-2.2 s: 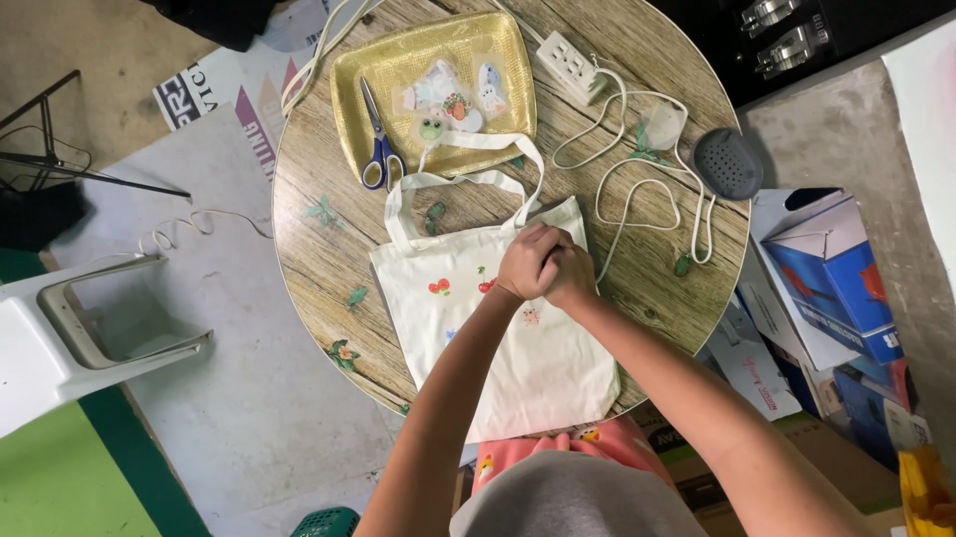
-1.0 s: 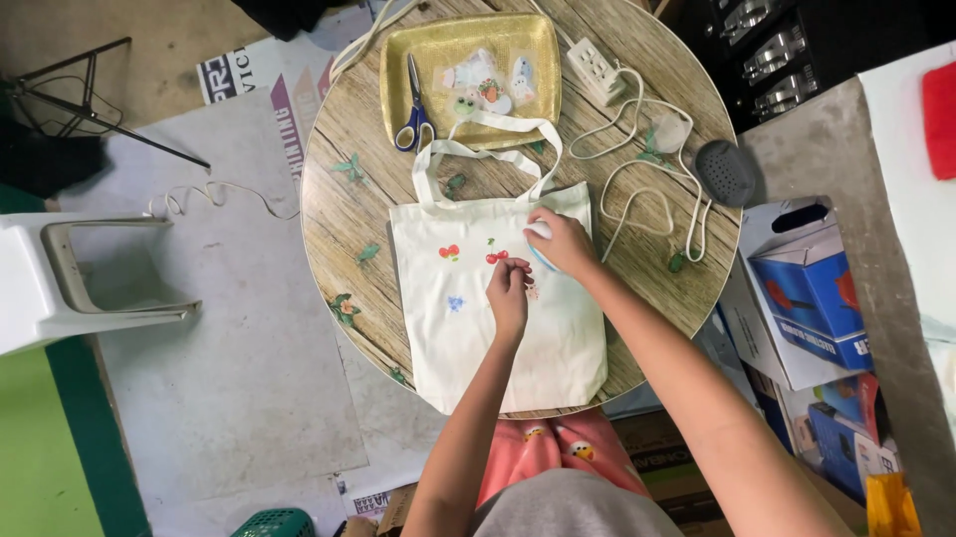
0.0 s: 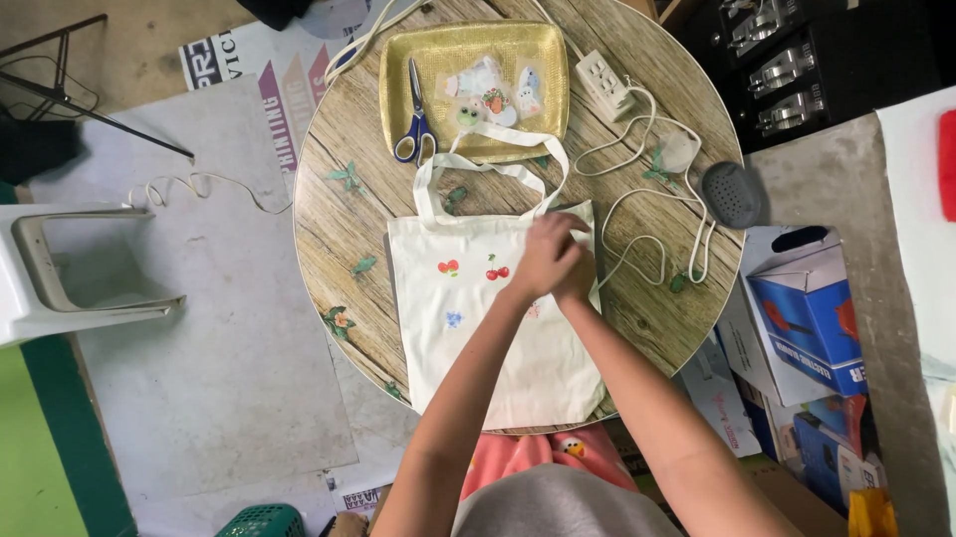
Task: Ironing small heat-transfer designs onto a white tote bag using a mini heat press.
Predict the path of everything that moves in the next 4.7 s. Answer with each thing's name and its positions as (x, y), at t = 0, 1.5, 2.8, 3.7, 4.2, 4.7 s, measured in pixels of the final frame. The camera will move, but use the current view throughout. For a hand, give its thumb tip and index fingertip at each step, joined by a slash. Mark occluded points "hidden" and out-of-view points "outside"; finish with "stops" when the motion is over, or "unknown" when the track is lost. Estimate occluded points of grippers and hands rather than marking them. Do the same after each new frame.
left hand: (574, 240)/(574, 228) (574, 253)/(587, 247) (580, 248)/(591, 242) (536, 289)/(533, 276) (540, 279)/(538, 264) (538, 262)/(535, 259)
right hand: (556, 244)/(563, 236) (553, 250)/(554, 235) (549, 239)/(554, 237) (603, 249)/(594, 244) (604, 255)/(596, 248) (599, 255)/(591, 250)

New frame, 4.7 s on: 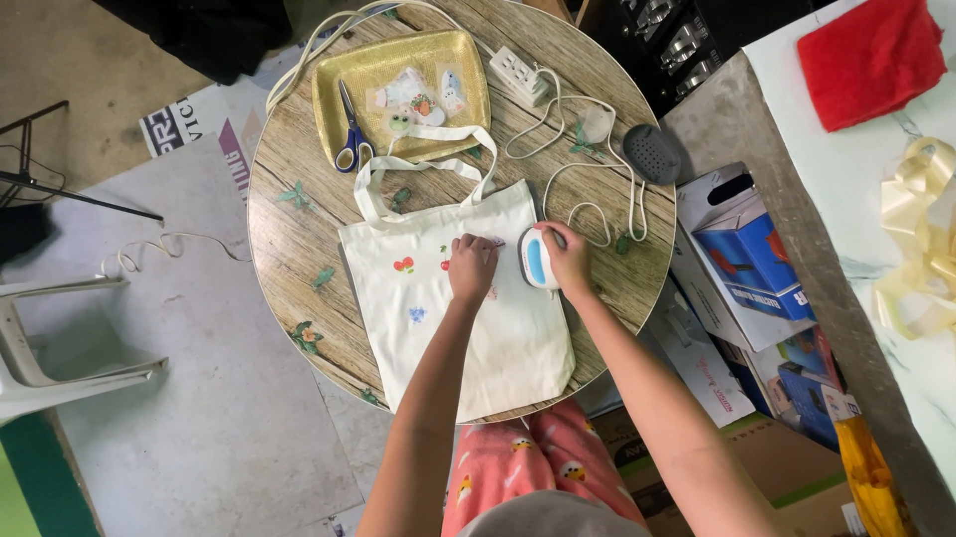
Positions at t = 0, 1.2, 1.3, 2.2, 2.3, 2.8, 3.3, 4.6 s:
white and blue mini heat press: (539, 258) (559, 262) (568, 262) (679, 161) (671, 159) (672, 157) (667, 158) (678, 163)
left hand: (494, 250)/(491, 248) (508, 273)/(512, 264) (515, 271)/(517, 266) (638, 215)/(628, 182) (638, 219)/(628, 179) (619, 220)/(606, 202) (644, 197)/(634, 183) (628, 217)/(613, 212)
right hand: (544, 228)/(536, 226) (563, 233)/(555, 230) (570, 234)/(562, 229) (666, 157)/(687, 126) (660, 159)/(676, 128) (658, 155)/(672, 124) (662, 170)/(662, 139) (689, 171)/(680, 146)

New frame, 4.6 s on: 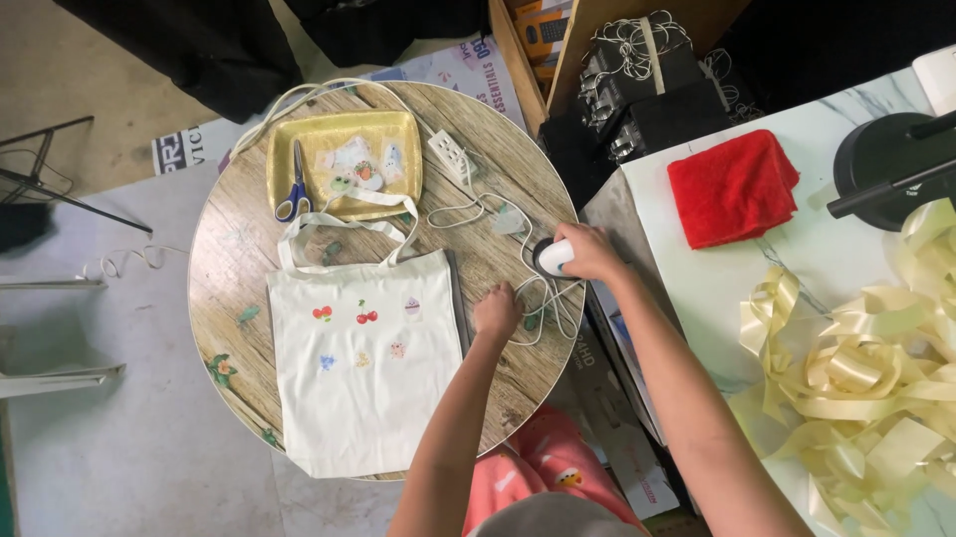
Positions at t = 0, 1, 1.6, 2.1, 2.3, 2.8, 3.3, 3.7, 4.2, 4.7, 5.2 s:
white and blue mini heat press: (557, 258) (548, 260) (404, 299) (392, 297) (392, 291) hidden hidden hidden hidden hidden hidden
left hand: (521, 302)/(509, 295) (513, 295)/(506, 294) (364, 319)/(372, 319) (347, 295)/(354, 294) (362, 273)/(366, 271) (423, 279)/(424, 283) (414, 272)/(419, 280) (414, 270)/(420, 278) (409, 272)/(418, 279) stops
right hand: (567, 267)/(559, 244) (543, 268)/(551, 240) (392, 280)/(409, 265) (379, 286)/(395, 269) (377, 284)/(398, 272) (403, 273)/(408, 267) (415, 271)/(412, 270) (429, 270)/(418, 272) (407, 269)/(410, 265) (412, 281)/(419, 275) (410, 283)/(418, 270)

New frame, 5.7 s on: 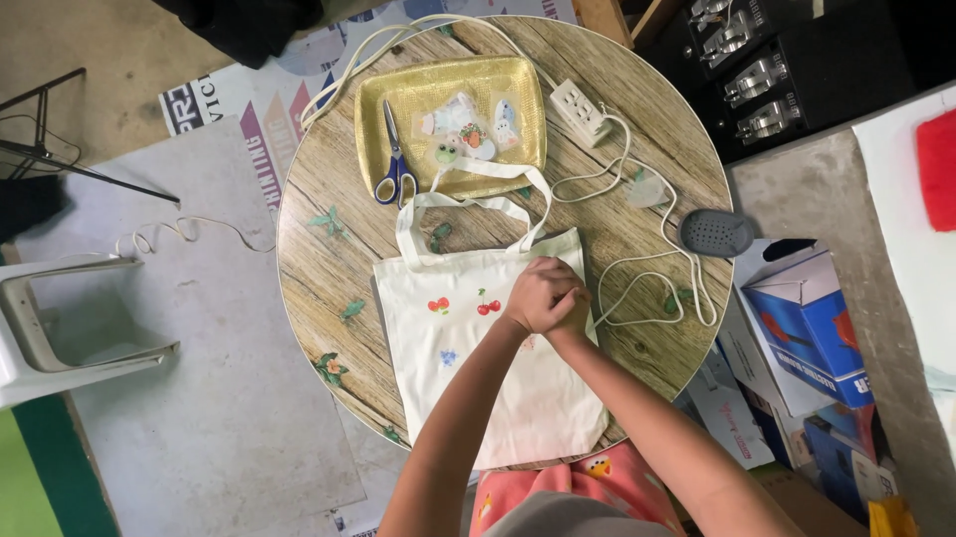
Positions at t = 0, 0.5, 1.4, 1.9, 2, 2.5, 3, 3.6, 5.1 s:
left hand: (575, 297)/(583, 300) (575, 295)/(584, 296) (538, 295)/(535, 300) (580, 276)/(549, 244) (582, 281)/(568, 245) (572, 287)/(549, 235) (575, 266)/(570, 227) (554, 265)/(562, 250) (546, 283)/(541, 302)
right hand: (540, 282)/(549, 265) (537, 280)/(542, 266) (556, 267)/(554, 260) (548, 281)/(545, 269) (549, 283)/(546, 260) (538, 271)/(549, 255) (542, 270)/(556, 249) (560, 269)/(555, 268) (558, 280)/(554, 282)

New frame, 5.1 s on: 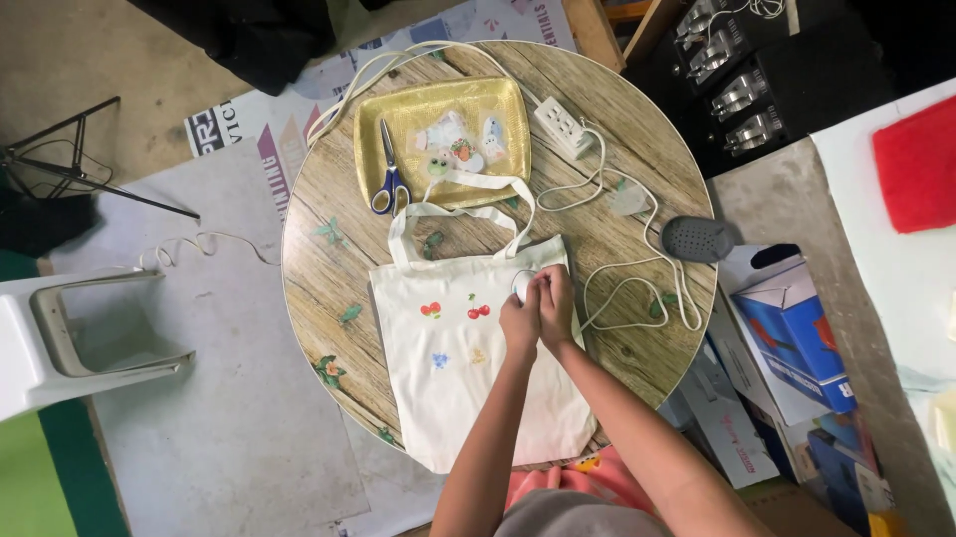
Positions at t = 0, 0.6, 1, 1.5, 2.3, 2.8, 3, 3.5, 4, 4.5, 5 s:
white and blue mini heat press: (527, 289) (509, 291) (514, 289) (515, 285) (516, 283) (518, 285) (520, 286) (541, 262) hidden hidden hidden
left hand: (533, 283)/(531, 302) (525, 290)/(507, 288) (525, 286)/(511, 289) (526, 289)/(517, 291) (502, 275)/(518, 292) (503, 274)/(499, 280) (503, 274)/(501, 269) (541, 255)/(537, 236) (544, 254)/(554, 261) (540, 247)/(551, 256) (538, 246)/(550, 256)
right hand: (542, 277)/(539, 279) (490, 301)/(494, 295) (495, 288)/(499, 290) (497, 287)/(500, 286) (522, 265)/(526, 286) (513, 266)/(513, 286) (507, 264)/(520, 292) (528, 269)/(529, 279) (535, 271)/(540, 291) stops

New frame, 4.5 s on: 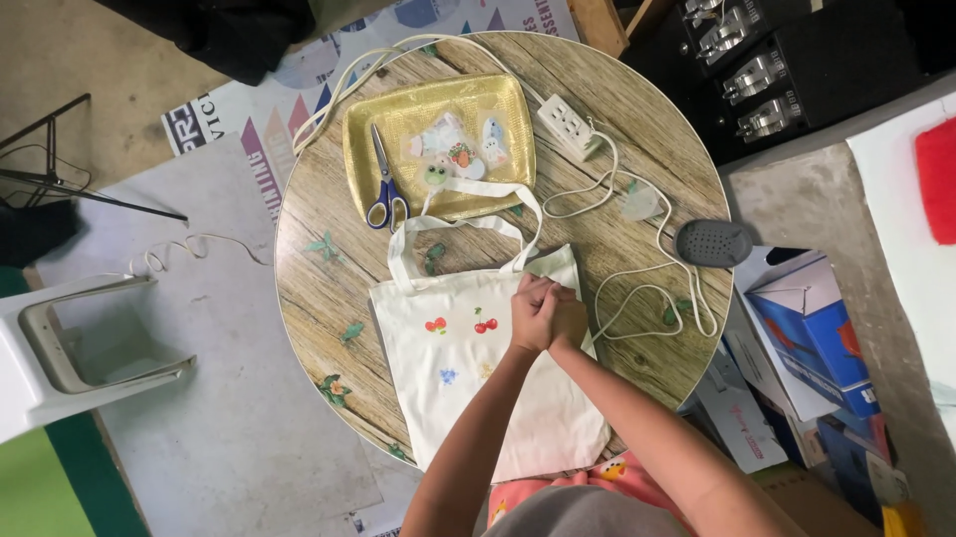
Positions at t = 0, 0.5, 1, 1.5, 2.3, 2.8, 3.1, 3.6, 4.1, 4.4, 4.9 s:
white and blue mini heat press: hidden hidden hidden hidden (533, 308) (538, 312) (540, 311) (566, 305) (574, 322) stops
left hand: (558, 286)/(570, 294) (556, 285)/(569, 294) (558, 290)/(570, 299) (549, 296)/(561, 304) (485, 291)/(502, 292) (495, 327)/(498, 307) (497, 337)/(500, 310) (502, 339)/(500, 313) (520, 335)/(519, 324) (521, 329)/(521, 322) (520, 315)/(517, 313)
right hand: (545, 293)/(553, 312) (550, 290)/(554, 312) (549, 285)/(550, 308) (541, 286)/(542, 308) (537, 272)/(543, 299) (544, 273)/(543, 295) (543, 272)/(543, 295) (575, 265)/(571, 284) (583, 282)/(581, 305) stops

